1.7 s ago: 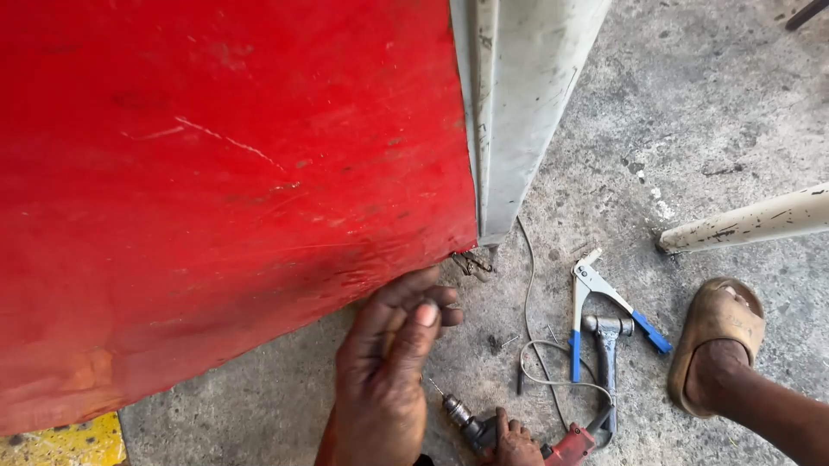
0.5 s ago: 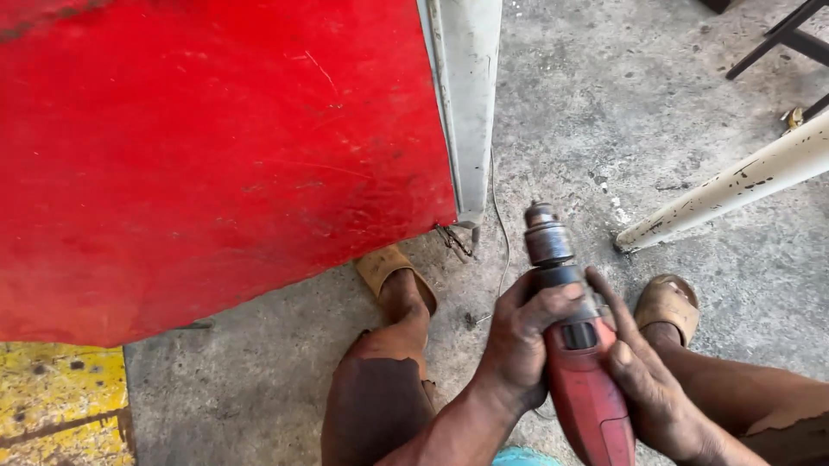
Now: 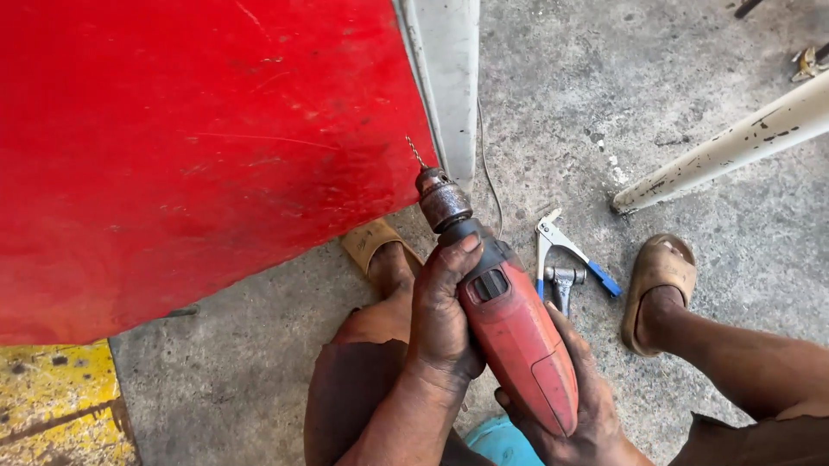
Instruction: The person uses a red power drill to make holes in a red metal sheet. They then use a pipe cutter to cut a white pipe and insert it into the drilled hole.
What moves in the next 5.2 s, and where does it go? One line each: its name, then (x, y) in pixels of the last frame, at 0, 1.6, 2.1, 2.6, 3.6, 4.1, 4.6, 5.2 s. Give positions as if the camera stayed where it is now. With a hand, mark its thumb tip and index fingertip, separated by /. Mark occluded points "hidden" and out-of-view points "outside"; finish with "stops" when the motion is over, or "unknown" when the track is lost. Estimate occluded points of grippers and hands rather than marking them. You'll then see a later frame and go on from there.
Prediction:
red power drill: (499, 308) (485, 303) (484, 300) (487, 296) (485, 293) (485, 293) (487, 290) (486, 286)
left hand: (471, 244)/(488, 244) (461, 233)/(485, 220) (462, 232)/(486, 219) stops
right hand: (505, 401)/(561, 310) (535, 348)/(520, 313) (531, 345)/(522, 308) (533, 341)/(518, 310) (530, 337)/(516, 305) (518, 368)/(545, 316) (508, 358)/(529, 328) (486, 380)/(548, 310)

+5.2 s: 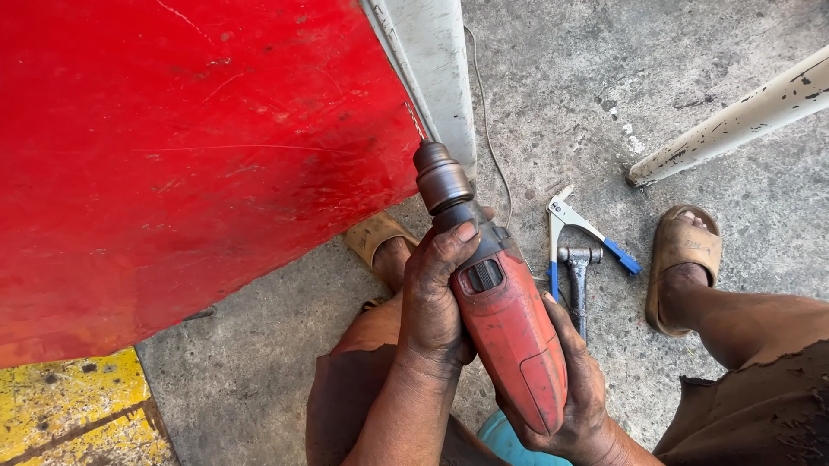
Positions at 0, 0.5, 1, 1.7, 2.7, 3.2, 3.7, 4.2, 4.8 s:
right hand: (500, 386)/(563, 310) (505, 386)/(558, 314) (505, 378)/(563, 303) (499, 381)/(554, 313) (504, 381)/(564, 312) (506, 380)/(561, 313) (506, 381)/(568, 316) (501, 383)/(553, 315) (499, 386)/(530, 309)

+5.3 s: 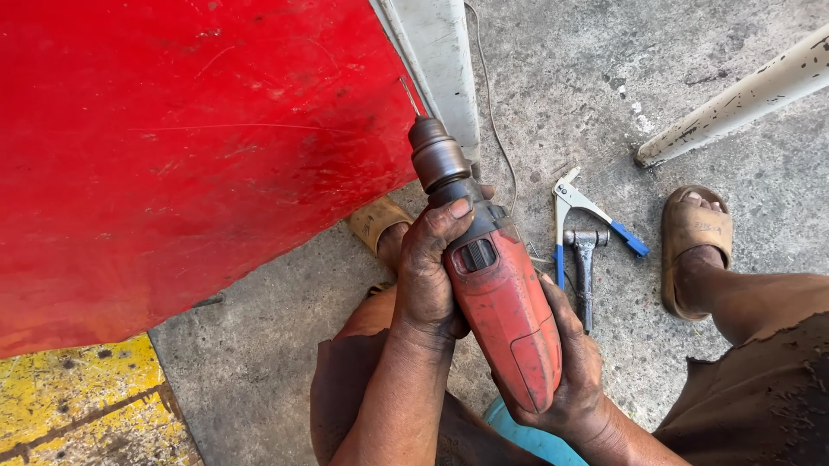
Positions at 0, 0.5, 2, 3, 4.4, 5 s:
red power drill: (487, 268) (477, 271) (470, 268) (491, 263) stops
left hand: (458, 207)/(486, 191) (449, 211)/(483, 194) (439, 211)/(480, 192) (468, 214)/(490, 193) (464, 215)/(488, 196) (458, 209)/(486, 188)
right hand: (496, 363)/(557, 286) (495, 368)/(553, 292) (477, 375)/(542, 289) (498, 367)/(562, 280) (499, 372)/(557, 286) (498, 361)/(558, 275)

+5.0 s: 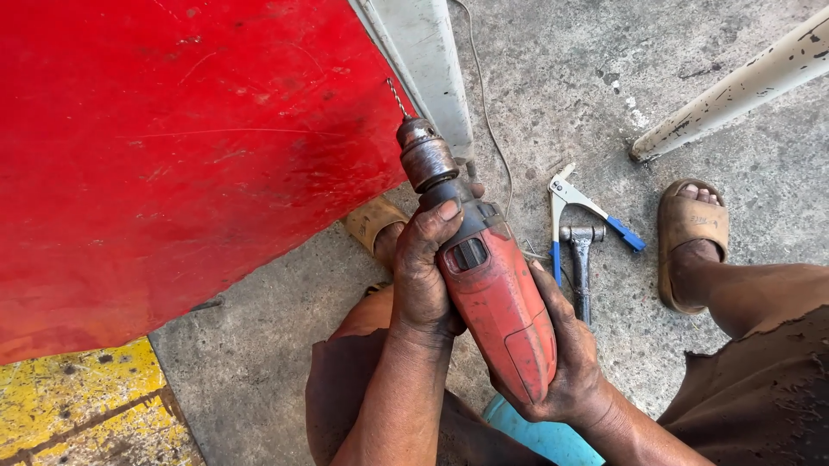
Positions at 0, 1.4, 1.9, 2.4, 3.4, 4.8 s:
red power drill: (481, 264) (477, 262) (473, 262) (458, 232) (403, 429) (407, 235)
left hand: (447, 211)/(475, 189) (445, 208)/(475, 188) (442, 207)/(474, 188) (422, 179)/(460, 163) (586, 326)/(576, 314) (302, 218)/(326, 193)
right hand: (492, 361)/(550, 274) (503, 331)/(521, 279) (487, 361)/(536, 269) (479, 334)/(532, 249) (575, 383)/(565, 336) (471, 293)/(500, 266)

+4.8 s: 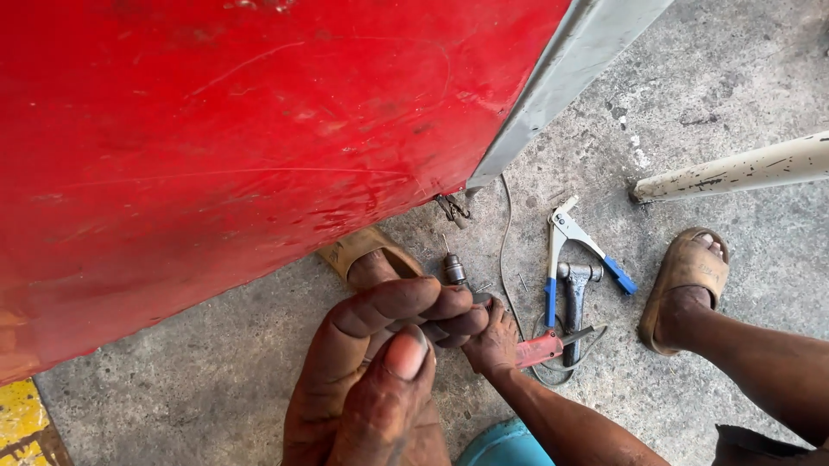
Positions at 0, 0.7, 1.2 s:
red power drill: (495, 330) (509, 336) (598, 297)
left hand: (398, 350)/(421, 291) (469, 344)/(481, 281) (534, 308)/(545, 265)
right hand: (462, 327)/(494, 298) (497, 315)/(504, 299) (547, 262)/(561, 264)

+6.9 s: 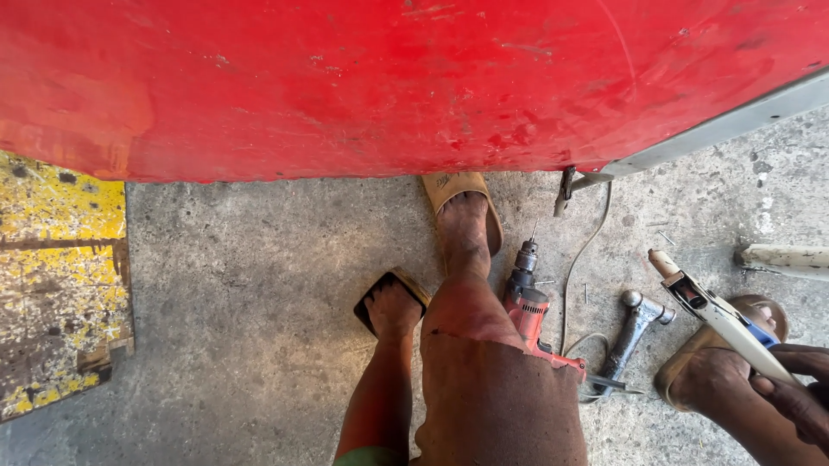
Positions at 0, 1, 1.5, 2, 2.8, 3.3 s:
white rivet gun with blue handles: (725, 321) hidden hidden outside outside outside
small silver rivet: hidden hidden (334, 358) (290, 448) outside outside
left hand: (410, 297)/(402, 295) (380, 311)/(378, 312) (330, 361)/(339, 363) outside/(301, 435) outside outside

